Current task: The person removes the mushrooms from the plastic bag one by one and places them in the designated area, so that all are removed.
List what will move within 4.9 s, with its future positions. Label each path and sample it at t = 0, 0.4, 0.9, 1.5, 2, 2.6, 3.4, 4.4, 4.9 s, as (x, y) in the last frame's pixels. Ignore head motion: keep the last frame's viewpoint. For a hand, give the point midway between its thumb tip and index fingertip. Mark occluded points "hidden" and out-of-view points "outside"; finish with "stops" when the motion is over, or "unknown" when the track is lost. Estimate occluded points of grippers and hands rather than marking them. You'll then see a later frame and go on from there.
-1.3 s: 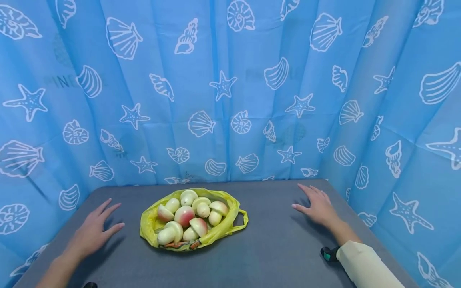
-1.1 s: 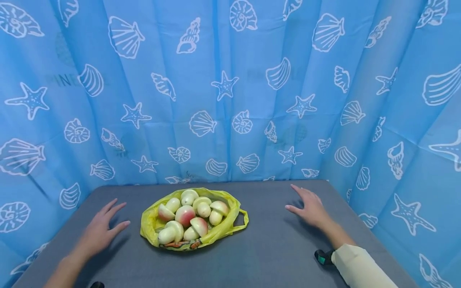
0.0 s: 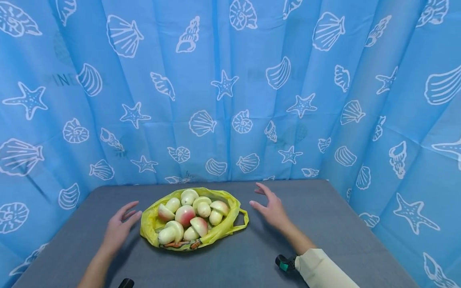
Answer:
cream mushroom with pink cap: (218, 212) (218, 212) (218, 212) (218, 212) (218, 212) (216, 213) (215, 215) (230, 185) (244, 181)
left hand: (143, 206) (150, 207) (158, 213) stops
right hand: (257, 193) (248, 190) (235, 193) (224, 203) (219, 210) (221, 206) (216, 211) (233, 182) (247, 178)

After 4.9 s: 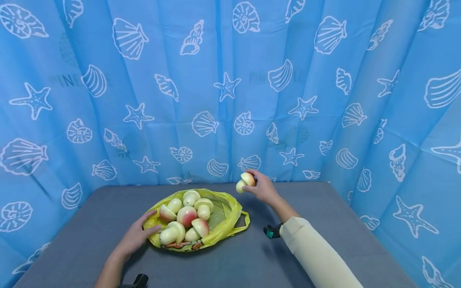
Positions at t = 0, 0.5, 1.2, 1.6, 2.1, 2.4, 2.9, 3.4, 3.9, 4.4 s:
cream mushroom with pink cap: (246, 182) (254, 189) (252, 189) (249, 189) stops
right hand: (249, 179) (257, 185) (257, 184) (256, 183) (257, 181) (254, 180) (240, 182) (222, 190) (209, 197) (206, 205)

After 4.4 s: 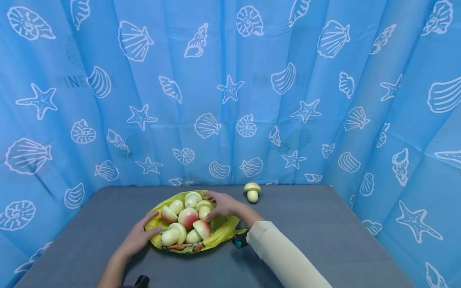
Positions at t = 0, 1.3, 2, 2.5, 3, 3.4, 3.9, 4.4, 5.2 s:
cream mushroom with pink cap: (205, 210) (211, 203) (224, 186) (235, 178) (249, 174) (259, 175) (269, 183) (271, 191) (269, 193)
right hand: (208, 207) (211, 201) (226, 185) (238, 177) (252, 173) (262, 174) (273, 181) (274, 188) (272, 189)

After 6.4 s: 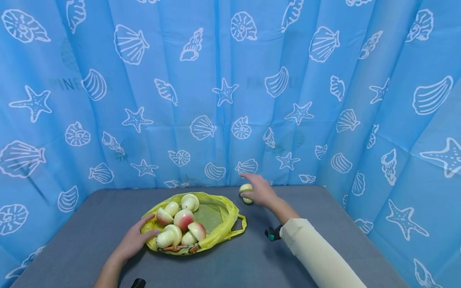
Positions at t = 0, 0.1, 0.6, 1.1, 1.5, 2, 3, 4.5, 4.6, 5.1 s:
cream mushroom with pink cap: (194, 234) (194, 234) (194, 234) (194, 234) (194, 234) (194, 234) (194, 231) (234, 198) (237, 196) (252, 186)
right hand: (244, 184) (242, 186) (229, 195) (215, 209) (206, 219) (198, 229) (195, 229) (235, 198) (239, 195) (254, 184)

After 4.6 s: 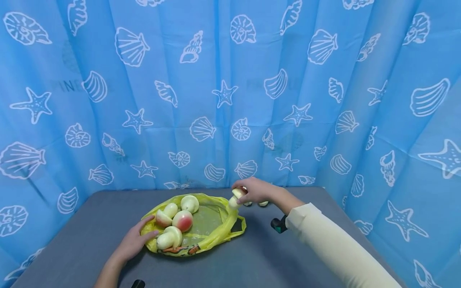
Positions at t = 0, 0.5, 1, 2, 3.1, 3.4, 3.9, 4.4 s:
cream mushroom with pink cap: (236, 197) (251, 187) (262, 181) (282, 185) (281, 197) stops
right hand: (238, 196) (254, 185) (266, 179) (286, 183) (284, 194) stops

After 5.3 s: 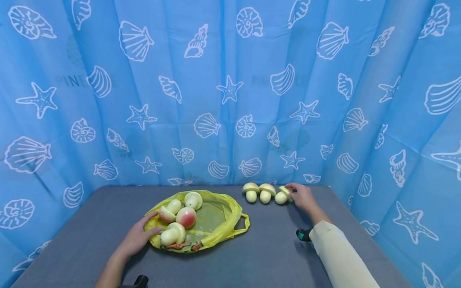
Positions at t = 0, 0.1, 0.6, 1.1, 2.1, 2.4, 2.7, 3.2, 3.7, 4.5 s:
right hand: (292, 191) (292, 190) (292, 190) (285, 182) (248, 173) (238, 172) (228, 177) (211, 192) (197, 205) (186, 218)

